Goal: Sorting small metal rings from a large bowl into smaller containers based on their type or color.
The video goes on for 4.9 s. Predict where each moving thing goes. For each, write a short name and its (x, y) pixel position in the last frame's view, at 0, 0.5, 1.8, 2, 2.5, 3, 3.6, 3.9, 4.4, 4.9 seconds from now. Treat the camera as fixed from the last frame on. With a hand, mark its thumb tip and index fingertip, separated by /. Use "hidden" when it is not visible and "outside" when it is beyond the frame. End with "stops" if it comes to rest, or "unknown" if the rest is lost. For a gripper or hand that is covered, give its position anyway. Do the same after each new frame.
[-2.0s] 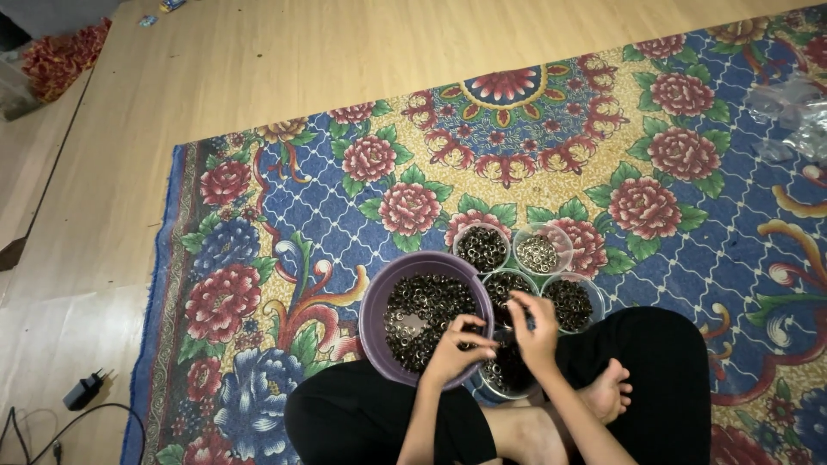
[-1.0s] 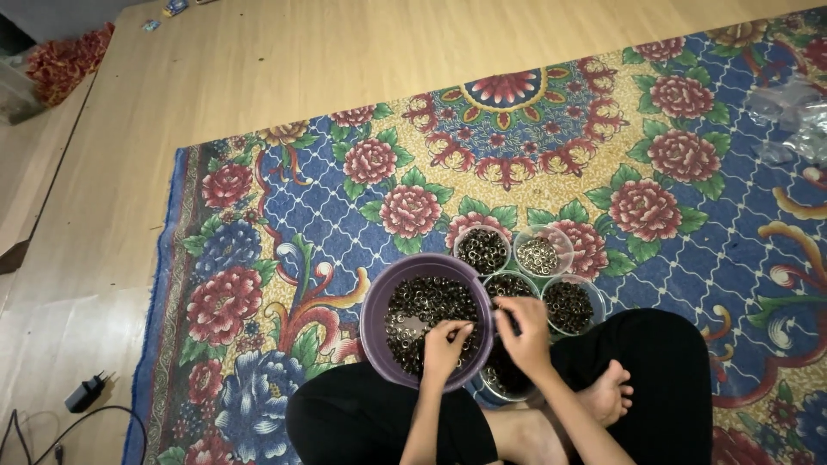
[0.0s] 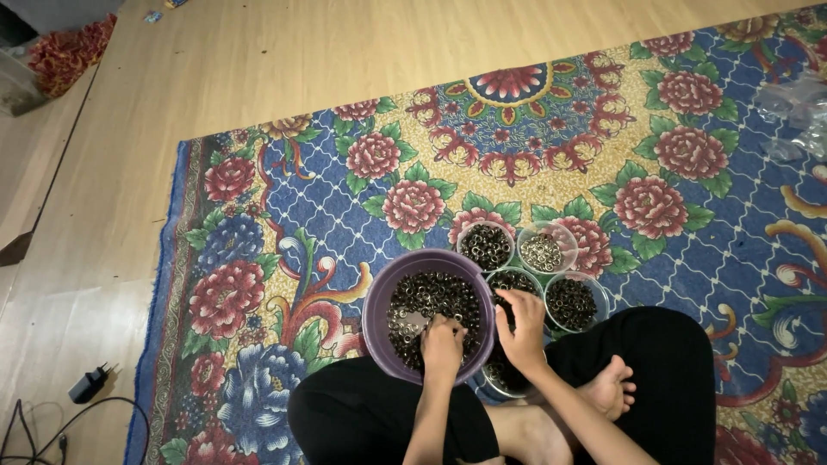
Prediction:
left hand: (465, 333)/(461, 335) (465, 332)/(459, 335) (460, 316)/(462, 309) (464, 317)/(463, 309) (470, 317)/(470, 308) (464, 337)/(457, 328) (471, 336)/(460, 334) (468, 336)/(462, 336) (471, 339)/(462, 340) (472, 346)/(466, 344)
right hand: (498, 307)/(496, 292) (489, 317)/(479, 307) (476, 322)/(474, 315) (472, 325)/(474, 319) (471, 327)/(475, 321) (511, 293)/(520, 294) (502, 302)/(498, 293) (499, 305)/(494, 297) stops

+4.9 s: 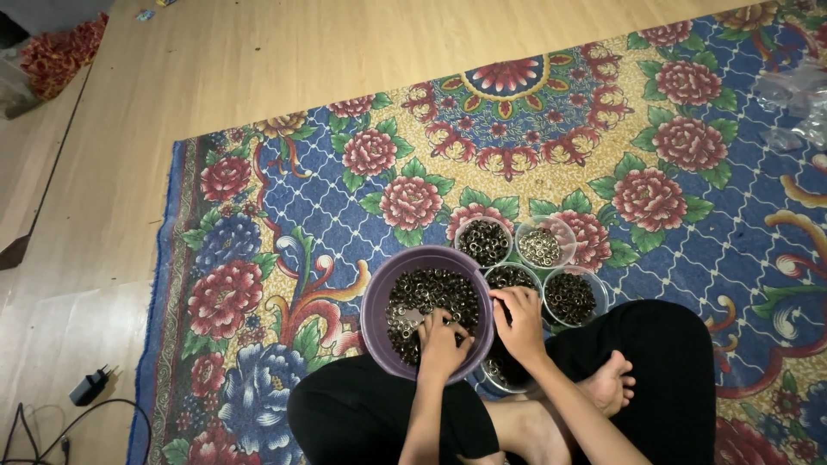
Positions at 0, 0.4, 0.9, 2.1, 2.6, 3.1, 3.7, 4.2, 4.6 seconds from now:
left hand: (472, 341)/(465, 339) (478, 332)/(472, 334) (467, 316)/(472, 322) (473, 318)/(472, 321) (477, 326)/(476, 324) (476, 324)/(477, 328) (448, 318)/(442, 311) (454, 318)/(451, 317) (471, 320)/(474, 317)
right hand: (496, 303)/(490, 295) (488, 311)/(479, 303) (476, 322)/(472, 315) (534, 293)/(526, 294) (528, 299)/(526, 289) (480, 337)/(481, 318) (529, 297)/(529, 293) (504, 307)/(504, 292) (477, 328)/(474, 310)

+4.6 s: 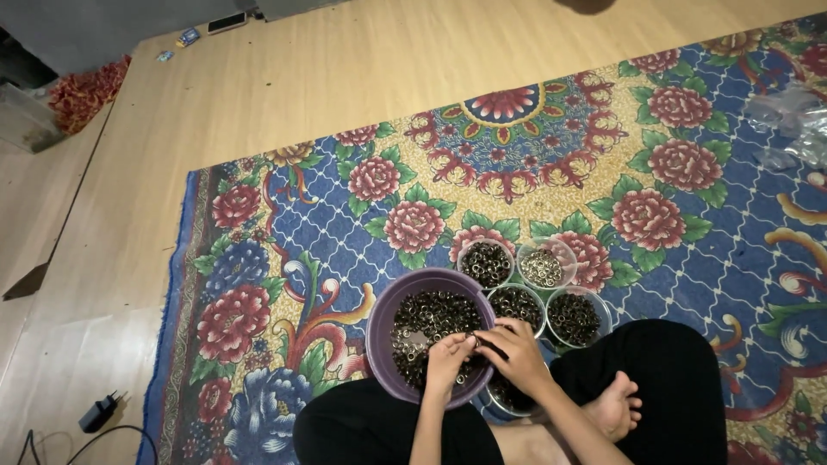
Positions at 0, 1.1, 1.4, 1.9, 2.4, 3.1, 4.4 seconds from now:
right hand: (481, 349)/(478, 331) (536, 354)/(527, 362) (480, 358)/(487, 341) (500, 333)/(493, 328) (491, 339)/(487, 325) (491, 340)/(485, 328) (482, 351)/(483, 338)

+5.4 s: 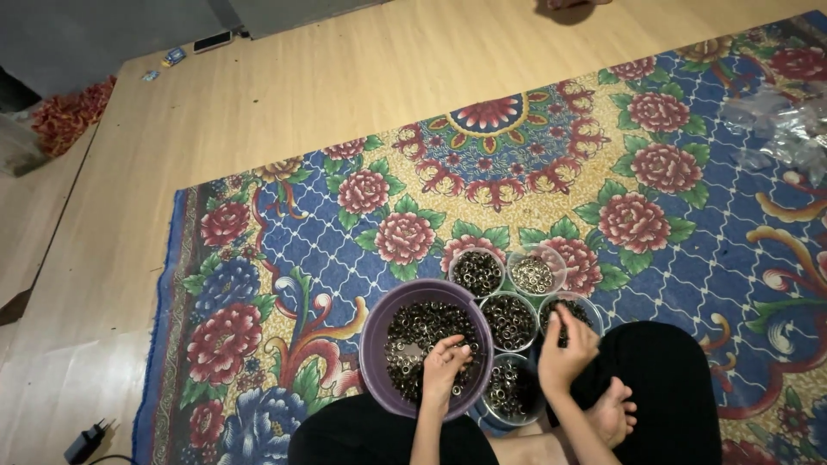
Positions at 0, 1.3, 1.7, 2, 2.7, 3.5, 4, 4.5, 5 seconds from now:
left hand: (470, 349)/(464, 338) (459, 359)/(454, 354) (470, 346)/(474, 350) (452, 339)/(467, 342) (465, 350)/(469, 346) (470, 346)/(474, 339) (464, 342)/(468, 340) (474, 350)/(474, 340) (456, 340)/(459, 331)
right hand: (554, 317)/(559, 306) (510, 349)/(512, 366) (475, 357)/(471, 338) (478, 355)/(478, 342) (478, 356)/(474, 341) (478, 351)/(476, 340) (496, 354)/(498, 359) (503, 327)/(500, 323) (530, 305)/(547, 282)

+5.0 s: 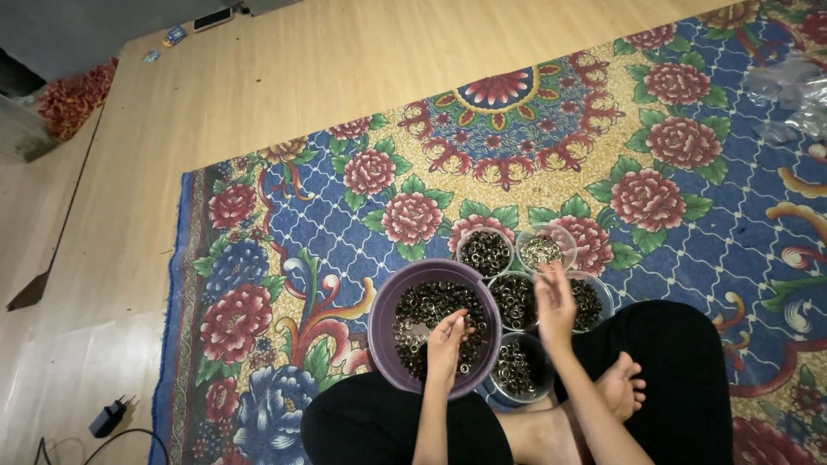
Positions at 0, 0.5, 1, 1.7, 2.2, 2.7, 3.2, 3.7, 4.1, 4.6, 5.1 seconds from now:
left hand: (464, 320)/(466, 310) (474, 325)/(476, 315) (464, 339)/(460, 328) (473, 325)/(475, 326) (469, 326)/(465, 319) (471, 337)/(466, 329) (466, 331)/(468, 332) (467, 325)/(465, 324) (467, 321)/(466, 319) (480, 327)/(480, 322) (463, 336)/(462, 329)
right hand: (538, 284)/(556, 261) (485, 332)/(478, 316) (525, 312)/(519, 321) (487, 327)/(481, 310) (503, 310)/(499, 305) (524, 285)/(543, 257) (503, 308)/(493, 299) (534, 285)/(523, 262) (514, 276)/(521, 265) (488, 320)/(484, 318) (523, 261)/(528, 243)

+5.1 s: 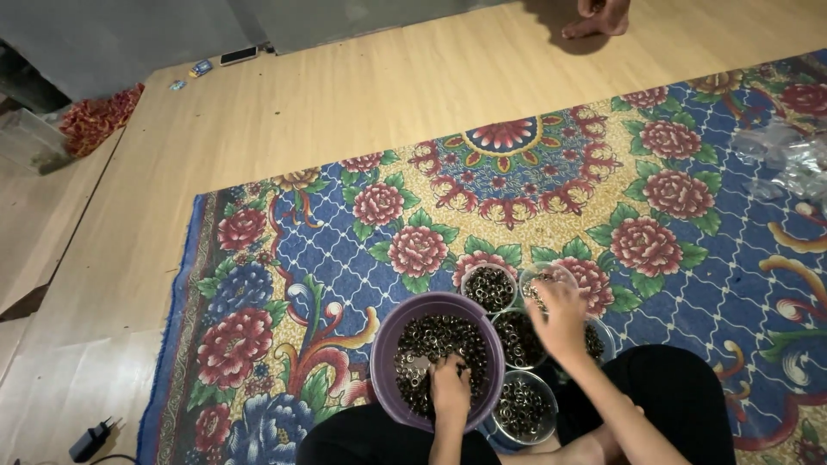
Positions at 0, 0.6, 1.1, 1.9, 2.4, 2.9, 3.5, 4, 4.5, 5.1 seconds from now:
left hand: (465, 372)/(464, 364) (478, 359)/(482, 354) (476, 357)/(478, 347) (495, 375)/(493, 367) (479, 370)/(476, 357) (478, 369)/(476, 369) (493, 369)/(490, 370) stops
right hand: (528, 299)/(533, 282) (484, 363)/(475, 348) (508, 350)/(509, 347) (502, 359)/(502, 356) (503, 350)/(502, 347) (515, 366)/(528, 370) (493, 373)/(486, 364) (545, 323)/(542, 318) (498, 375)/(496, 359) (495, 373)/(502, 371)

